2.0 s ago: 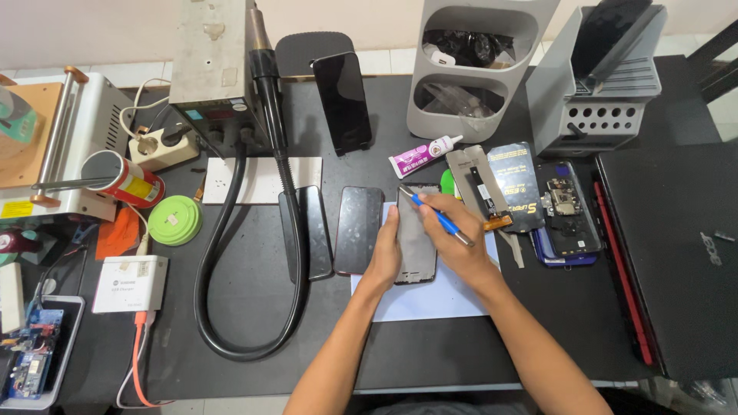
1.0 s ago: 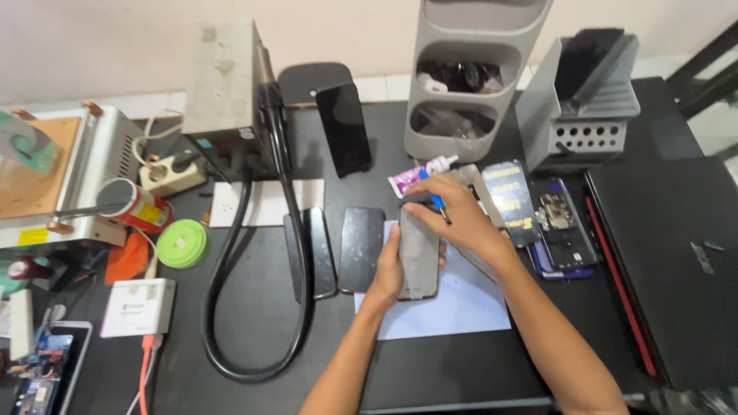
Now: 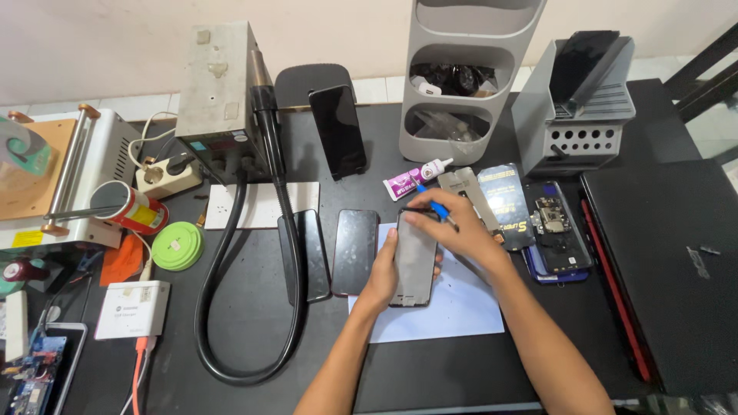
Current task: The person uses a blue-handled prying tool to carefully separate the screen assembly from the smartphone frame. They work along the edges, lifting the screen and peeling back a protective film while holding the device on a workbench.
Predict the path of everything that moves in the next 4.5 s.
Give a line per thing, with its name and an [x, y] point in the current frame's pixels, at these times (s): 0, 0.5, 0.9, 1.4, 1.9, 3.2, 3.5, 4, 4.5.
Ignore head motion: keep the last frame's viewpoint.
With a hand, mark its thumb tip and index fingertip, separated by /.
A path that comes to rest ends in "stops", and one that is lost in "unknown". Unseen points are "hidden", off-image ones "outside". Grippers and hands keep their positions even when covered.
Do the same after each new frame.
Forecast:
blue-handled prying tool: [435, 204] [439, 209] [439, 210] [444, 208] [446, 206] [444, 213] [449, 214] [452, 209] [443, 216]
left hand: [391, 228]/[432, 241] [395, 229]/[435, 244] [397, 231]/[437, 246] [401, 232]/[441, 246] [405, 233]/[443, 250] [402, 234]/[442, 248] [405, 235]/[443, 250] [397, 234]/[439, 250] [402, 237]/[440, 256]
right hand: [412, 220]/[414, 210] [418, 211]/[415, 211] [414, 213]/[421, 216] [418, 218]/[418, 209] [429, 205]/[428, 211] [423, 216]/[422, 213] [424, 219]/[428, 216] [427, 208]/[427, 207] [417, 220]/[425, 223]

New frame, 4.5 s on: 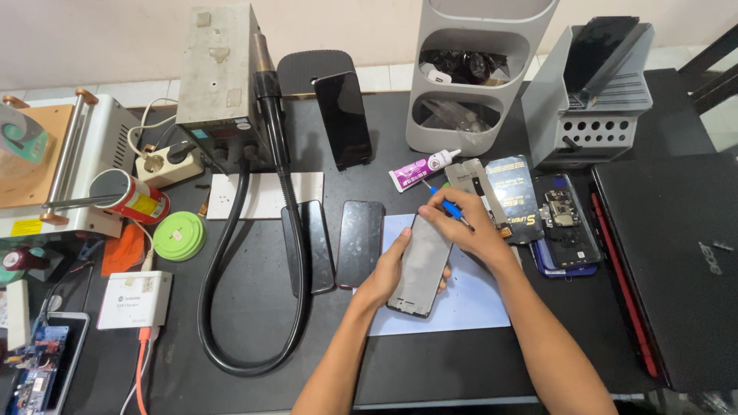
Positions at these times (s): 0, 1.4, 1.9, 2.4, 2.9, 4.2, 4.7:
right hand: [422, 212]/[430, 215] [436, 194]/[434, 200] [431, 210]/[431, 208] [422, 207]/[430, 210] [425, 208]/[429, 208] [431, 196]/[431, 199] [423, 212]/[427, 206]

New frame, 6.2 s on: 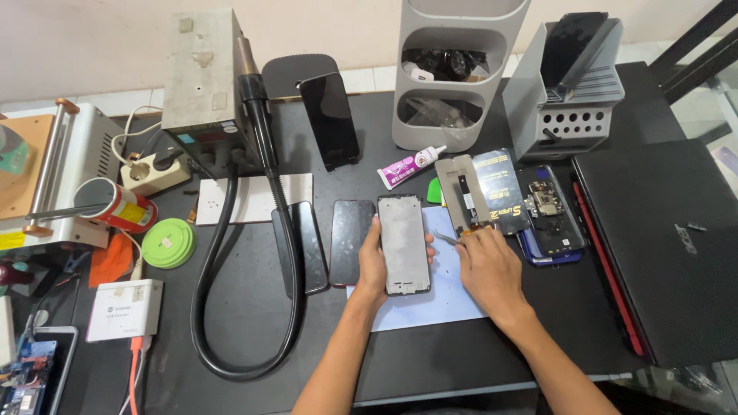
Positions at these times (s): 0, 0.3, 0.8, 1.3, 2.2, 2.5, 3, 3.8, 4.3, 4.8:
gray smartphone frame: [404, 244] [407, 246] [408, 251] [408, 253] stops
black curved tweezers: [452, 241] [454, 213] [423, 218] [422, 221] [423, 223] [422, 221] [425, 224] [417, 219] [418, 223] [426, 226]
left hand: [375, 217]/[421, 219] [380, 219]/[425, 226] [388, 223]/[416, 226] [385, 226]/[416, 228] [387, 228]/[417, 231] [387, 227]/[419, 232] [387, 227]/[424, 237] [389, 227]/[425, 242] [392, 227]/[420, 233] [393, 227]/[421, 233]
right hand: [457, 248]/[462, 244] [447, 216]/[451, 210] [420, 221]/[420, 210] [418, 224]/[420, 215] [420, 225]/[420, 217] [420, 222]/[421, 215] [420, 225]/[420, 216] [423, 226]/[418, 213] [417, 231]/[408, 220] [414, 223]/[421, 220]

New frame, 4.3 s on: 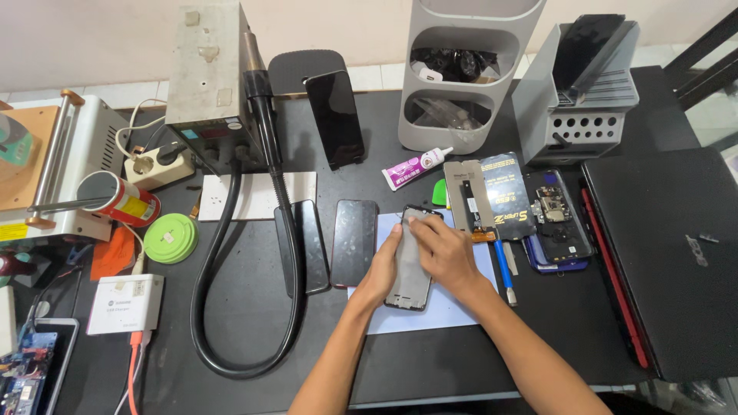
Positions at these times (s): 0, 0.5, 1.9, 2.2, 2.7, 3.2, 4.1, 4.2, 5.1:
right hand: [420, 233]/[412, 221] [418, 225]/[425, 221] [415, 222]/[424, 223] stops

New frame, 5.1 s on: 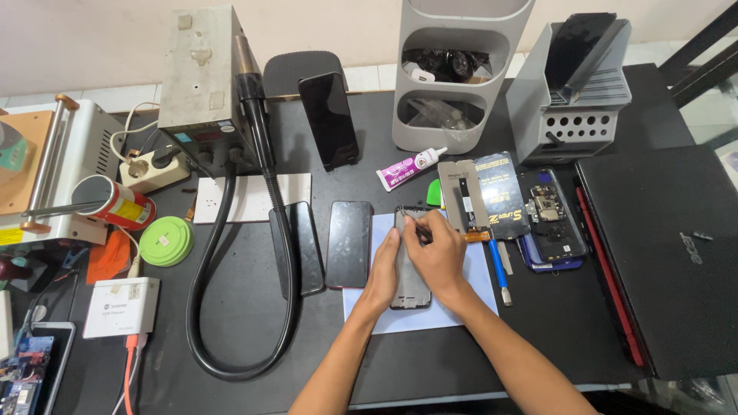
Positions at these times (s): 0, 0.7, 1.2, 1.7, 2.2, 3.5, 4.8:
gray smartphone frame: [412, 258] [410, 260] [411, 260] [411, 262] [413, 272] stops
black curved tweezers: [421, 231] [423, 231] [424, 230] [456, 209] [443, 219] [446, 228] [435, 233]
left hand: [393, 231]/[419, 229] [397, 230]/[420, 224] [399, 230]/[420, 225] [398, 229]/[432, 243] [412, 236]/[438, 257] [414, 235]/[441, 259] [415, 234]/[438, 254]
right hand: [407, 220]/[420, 229] [411, 221]/[420, 226] [410, 223]/[419, 228] [434, 213]/[445, 201] [430, 218]/[433, 212] [429, 225]/[430, 215] [427, 231]/[431, 219]

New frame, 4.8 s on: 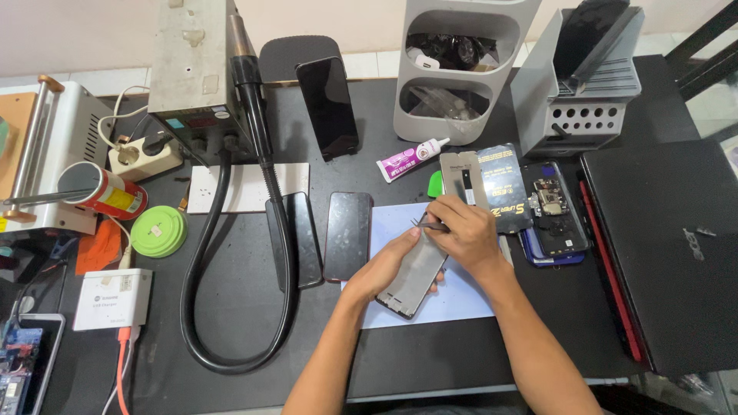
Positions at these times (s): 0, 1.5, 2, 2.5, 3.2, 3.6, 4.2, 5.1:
gray smartphone frame: [413, 270] [415, 271] [414, 272] [412, 271] [413, 271] [414, 274] [412, 271] [412, 240]
black curved tweezers: [435, 226] [445, 224] [444, 225] [448, 223] [449, 225] [443, 227] [445, 221] [461, 198]
left hand: [414, 227]/[437, 247] [416, 231]/[439, 251] [416, 232]/[438, 252] [415, 231]/[439, 253] [417, 231]/[441, 255] [419, 233]/[441, 258] [415, 232]/[440, 256] [389, 219]/[429, 219]
right hand: [427, 224]/[431, 211] [435, 225]/[431, 212] [434, 230]/[430, 216] [432, 225]/[428, 214] [434, 227]/[433, 214] [436, 232]/[431, 217] [434, 224]/[433, 214] [447, 196]/[441, 193]

